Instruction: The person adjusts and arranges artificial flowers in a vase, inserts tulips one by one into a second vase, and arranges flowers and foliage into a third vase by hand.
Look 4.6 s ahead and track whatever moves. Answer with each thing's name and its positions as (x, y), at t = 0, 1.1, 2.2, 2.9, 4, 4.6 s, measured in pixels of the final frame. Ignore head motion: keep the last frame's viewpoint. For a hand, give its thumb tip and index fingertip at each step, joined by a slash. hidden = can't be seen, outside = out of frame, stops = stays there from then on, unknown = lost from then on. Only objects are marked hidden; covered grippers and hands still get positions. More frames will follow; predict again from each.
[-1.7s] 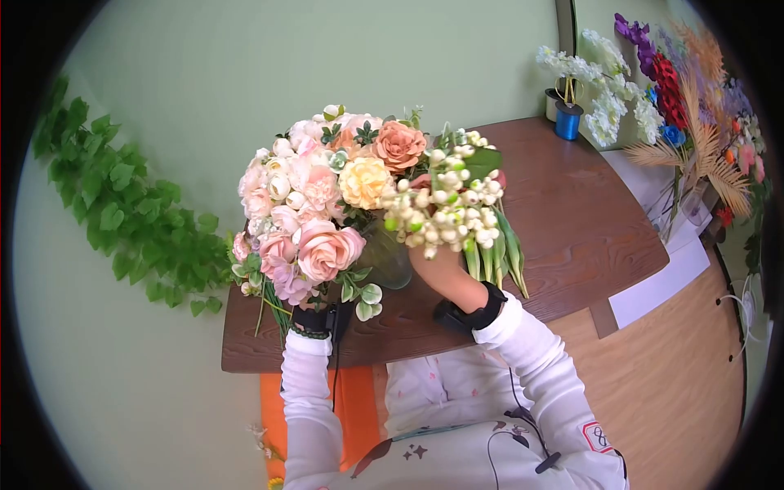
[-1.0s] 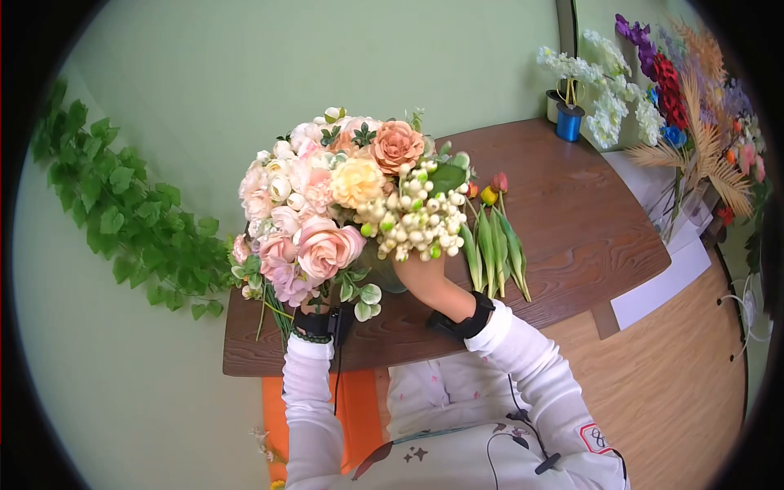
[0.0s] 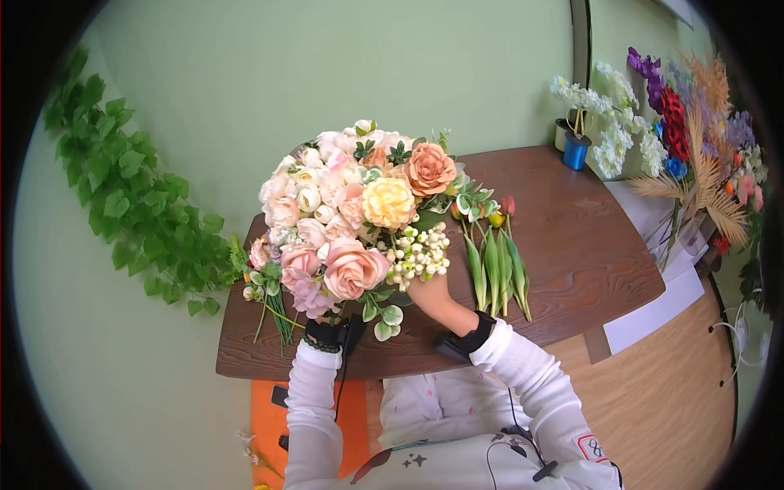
pale pink two-bloom flower stem: (260, 300) (260, 300) (260, 300) (260, 300) (229, 271) (396, 336)
left hand: (345, 268)/(347, 250) (372, 275)/(370, 256) (382, 281)/(378, 263) (304, 286)/(301, 273) (223, 264)/(217, 264) (370, 368)/(360, 334)
right hand: (397, 266)/(397, 249) (444, 261)/(401, 229) (438, 243)/(392, 203) (512, 241)/(492, 206) (502, 256)/(493, 250) (410, 379)/(385, 361)

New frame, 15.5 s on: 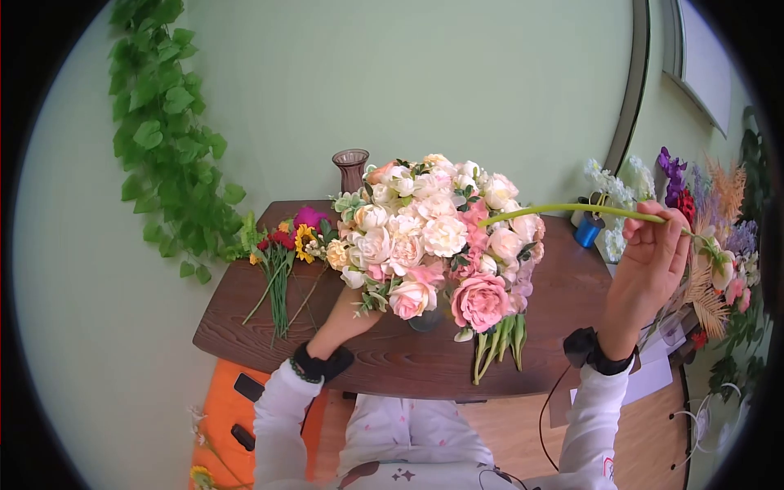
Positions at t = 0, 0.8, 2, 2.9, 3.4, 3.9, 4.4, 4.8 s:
pale pink two-bloom flower stem: (637, 217) (513, 272) (614, 234) (624, 231) (628, 239) (635, 249) (638, 251) (622, 223)
left hand: (380, 301)/(383, 284) (405, 303)/(414, 264) (450, 321)/(451, 282) (438, 279)/(433, 263) (440, 285)/(435, 265) (428, 276)/(436, 241) (437, 275)/(422, 240) (436, 284)/(424, 264)
right hand: (681, 228)/(665, 210) (498, 261)/(484, 247) (641, 238)/(628, 228) (595, 231)/(590, 228) (590, 233)/(591, 231) (599, 244)/(599, 238) (597, 246)/(598, 242) (532, 233)/(542, 237)

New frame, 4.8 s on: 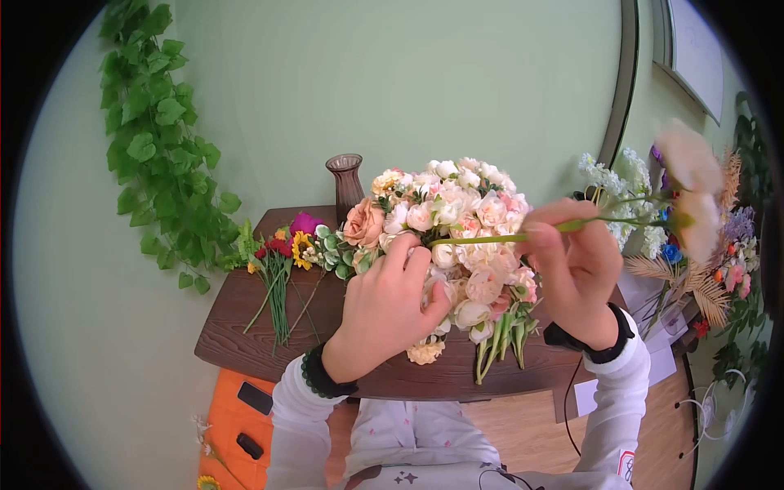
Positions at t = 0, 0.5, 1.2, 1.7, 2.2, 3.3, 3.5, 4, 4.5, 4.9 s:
pale pink two-bloom flower stem: (619, 218) (484, 208) (441, 232) (430, 208) (425, 227) (407, 230) (408, 212) (403, 233) (402, 231) (393, 232)
right hand: (528, 232)/(538, 236) (445, 244)/(455, 235) (440, 248)/(443, 230) (456, 222)/(424, 178) (453, 242)/(440, 226) (429, 226)/(425, 214) (432, 222)/(429, 209) (432, 236)/(439, 224) (438, 239)/(438, 230) (424, 243)/(418, 232)

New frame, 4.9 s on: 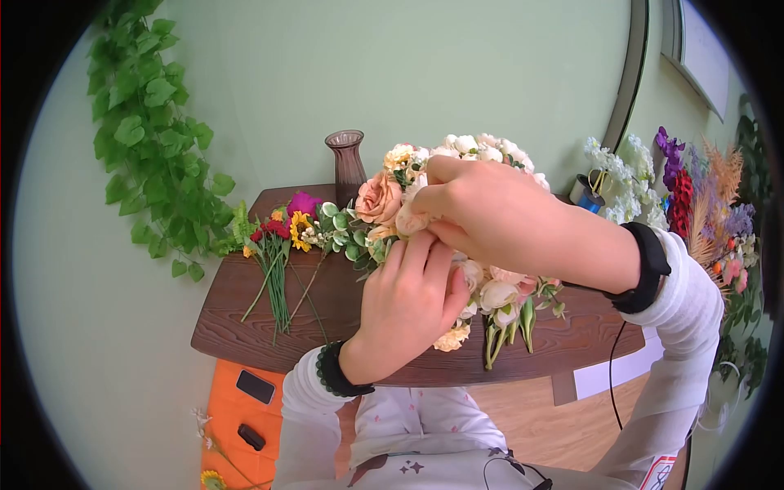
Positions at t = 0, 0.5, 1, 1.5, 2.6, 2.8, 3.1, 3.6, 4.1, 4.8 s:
vase with pink and cream bouquet: (457, 236) (457, 236) (457, 236) (454, 233) (466, 236) (466, 236) (468, 237) (471, 240) (473, 244) hidden
pale pink two-bloom flower stem: (414, 211) (418, 209) (424, 199) (429, 200) (497, 220) (497, 220) hidden hidden hidden hidden
left hand: (452, 273)/(445, 244) (449, 278)/(445, 246) (401, 286)/(399, 261) (434, 267)/(429, 216) (352, 257)/(339, 232) (424, 316)/(417, 277) unknown
right hand: (450, 224)/(443, 212) (456, 229)/(465, 222) (471, 213)/(462, 204) (471, 262)/(463, 241) (567, 205)/(554, 186) (534, 170)/(518, 145) (493, 163)/(472, 130) (460, 174)/(443, 154) (470, 178)/(450, 171) (526, 165)/(501, 150)

